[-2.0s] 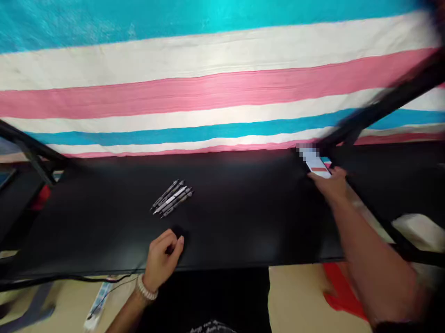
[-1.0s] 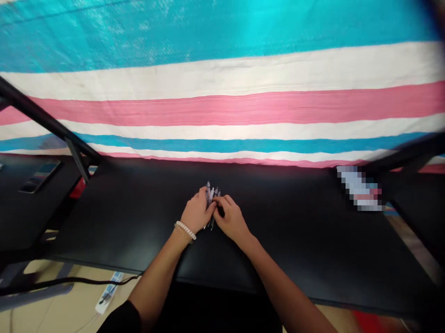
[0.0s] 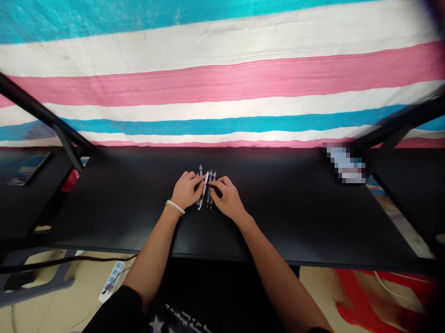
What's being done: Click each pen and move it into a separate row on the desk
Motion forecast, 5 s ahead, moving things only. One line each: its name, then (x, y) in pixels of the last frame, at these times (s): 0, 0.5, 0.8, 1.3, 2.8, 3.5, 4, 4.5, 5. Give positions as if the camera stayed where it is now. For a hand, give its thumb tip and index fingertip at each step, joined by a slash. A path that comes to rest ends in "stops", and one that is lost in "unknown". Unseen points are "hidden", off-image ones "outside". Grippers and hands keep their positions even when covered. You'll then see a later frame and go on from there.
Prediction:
gray translucent click pen: (209, 189) (208, 187) (207, 188) hidden (212, 186) (212, 186) (214, 186) (206, 178) (205, 178)
left hand: (203, 181)/(205, 177) (201, 180)/(204, 174) (201, 174)/(202, 169) (209, 171)/(210, 165) unknown
right hand: (212, 188)/(207, 183) (212, 189)/(206, 183) (208, 194)/(207, 181) (197, 215)/(205, 179) unknown

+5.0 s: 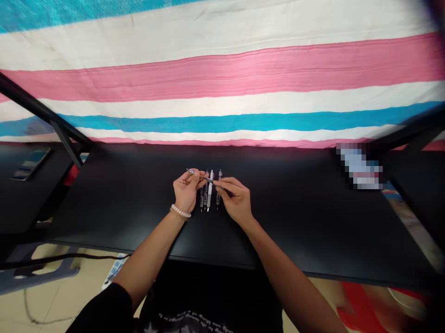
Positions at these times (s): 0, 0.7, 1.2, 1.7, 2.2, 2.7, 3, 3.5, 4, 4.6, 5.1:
gray translucent click pen: (204, 179) (204, 177) (205, 178) (205, 180) (205, 179) (205, 180) (205, 181) (189, 191) (196, 187) (244, 178) (239, 176)
left hand: (201, 171)/(199, 172) (200, 170)/(198, 170) (197, 171)/(195, 171) (200, 172)/(198, 171) (199, 172)/(197, 171) (200, 172)/(199, 171) (200, 173)/(199, 171) (175, 170)/(178, 185) (173, 167)/(190, 181) (215, 193)/(218, 187) (208, 186)/(212, 184)
right hand: (217, 187)/(213, 181) (218, 184)/(215, 181) (217, 188)/(217, 184) (219, 187)/(215, 187) (217, 190)/(215, 184) (217, 189)/(215, 186) (219, 187)/(215, 196) (216, 191)/(214, 191) (208, 204)/(206, 199) (228, 190)/(227, 185) (219, 201)/(217, 201)

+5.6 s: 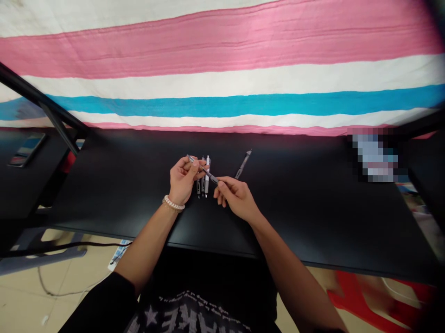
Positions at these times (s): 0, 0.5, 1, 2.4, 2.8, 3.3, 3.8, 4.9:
gray translucent click pen: (204, 170) (205, 170) (203, 168) (203, 168) (204, 169) (193, 176) (193, 176) (253, 163)
left hand: (199, 161)/(198, 160) (198, 160)/(195, 154) (196, 158)/(192, 154) (195, 158)/(192, 158) (197, 160)/(195, 158) (177, 157)/(185, 164) (171, 156)/(185, 164) (205, 177)/(211, 173)
right hand: (217, 183)/(210, 182) (215, 182)/(214, 176) (214, 182)/(214, 176) (217, 180)/(216, 173) (220, 178)/(215, 181) (207, 189)/(205, 186) (208, 190)/(206, 188) (230, 176)/(230, 177)

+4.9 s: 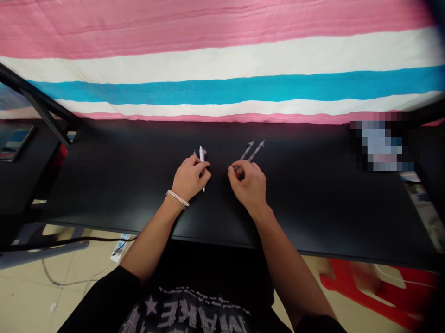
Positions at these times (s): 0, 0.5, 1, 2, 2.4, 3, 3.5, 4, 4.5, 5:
white click pen: (202, 166) (203, 159) (201, 160) (199, 159) (199, 158) (203, 161) (201, 160) (200, 160) (201, 161) (194, 171)
left hand: (204, 169)/(210, 165) (211, 160)/(190, 136) (198, 152)/(199, 153) (195, 148)/(195, 152) (190, 147)/(190, 152) (198, 151)/(197, 154) (197, 150)/(197, 153) (198, 150)/(196, 153) (199, 152)/(198, 154) (172, 147)/(180, 169)
right hand: (231, 167)/(231, 169) (217, 171)/(209, 173) (215, 172)/(209, 179) (216, 171)/(215, 166) (221, 170)/(218, 172) (222, 171)/(219, 173) (219, 171)/(216, 170) (218, 171)/(216, 172) (216, 173)/(212, 174) (207, 182)/(205, 180)

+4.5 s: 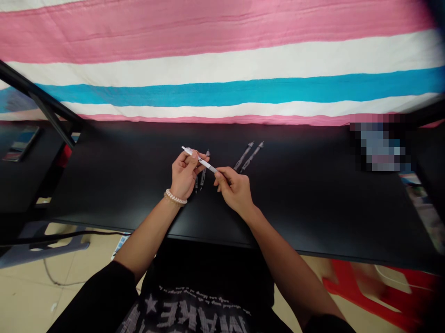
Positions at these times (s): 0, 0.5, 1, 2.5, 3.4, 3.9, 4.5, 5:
white click pen: (201, 161) (194, 170) (256, 155) (263, 168) stops
gray translucent click pen: (204, 171) (204, 171) (204, 164) (204, 156) (199, 160) (199, 159) (202, 161) (204, 163)
left hand: (199, 152)/(198, 154) (173, 147)/(180, 169) (211, 164)/(208, 159) (209, 159)/(207, 154) (198, 153)/(195, 150) (194, 150)/(192, 149) (198, 152)/(195, 151) (201, 153)/(193, 146)
right hand: (216, 173)/(212, 174) (207, 182)/(205, 180) (255, 168)/(257, 160) (209, 173)/(205, 171) (211, 173)/(209, 165) (212, 171)/(211, 165) (215, 171)/(212, 167) (211, 173)/(210, 168)

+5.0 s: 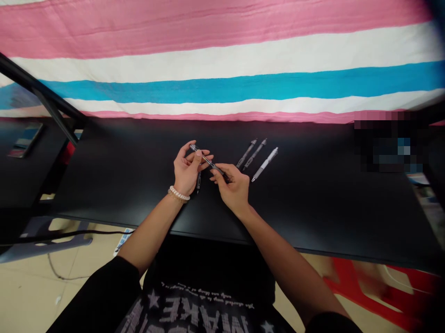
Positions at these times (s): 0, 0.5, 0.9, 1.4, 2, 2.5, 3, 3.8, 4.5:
gray translucent click pen: (206, 159) (206, 160) (206, 159) (202, 158) (203, 158) (204, 159) (200, 167) (232, 163) (257, 161)
gray translucent click pen: (199, 177) (199, 177) (199, 177) (199, 177) (199, 177) (199, 177) (199, 177) (199, 171) (206, 159)
left hand: (203, 150)/(195, 142) (204, 150)/(197, 145) (204, 151)/(197, 142) (197, 148)/(191, 144) (199, 148)/(193, 145) (201, 149)/(195, 145) (181, 135)/(191, 155) (211, 160)/(206, 150) (212, 145)/(211, 141)
right hand: (213, 170)/(212, 165) (217, 166)/(216, 170) (217, 164)/(217, 168) (216, 167)/(212, 170) (215, 168)/(214, 166) (213, 170)/(212, 167) (204, 178)/(204, 174) (248, 162)/(245, 160) (207, 174)/(202, 171)

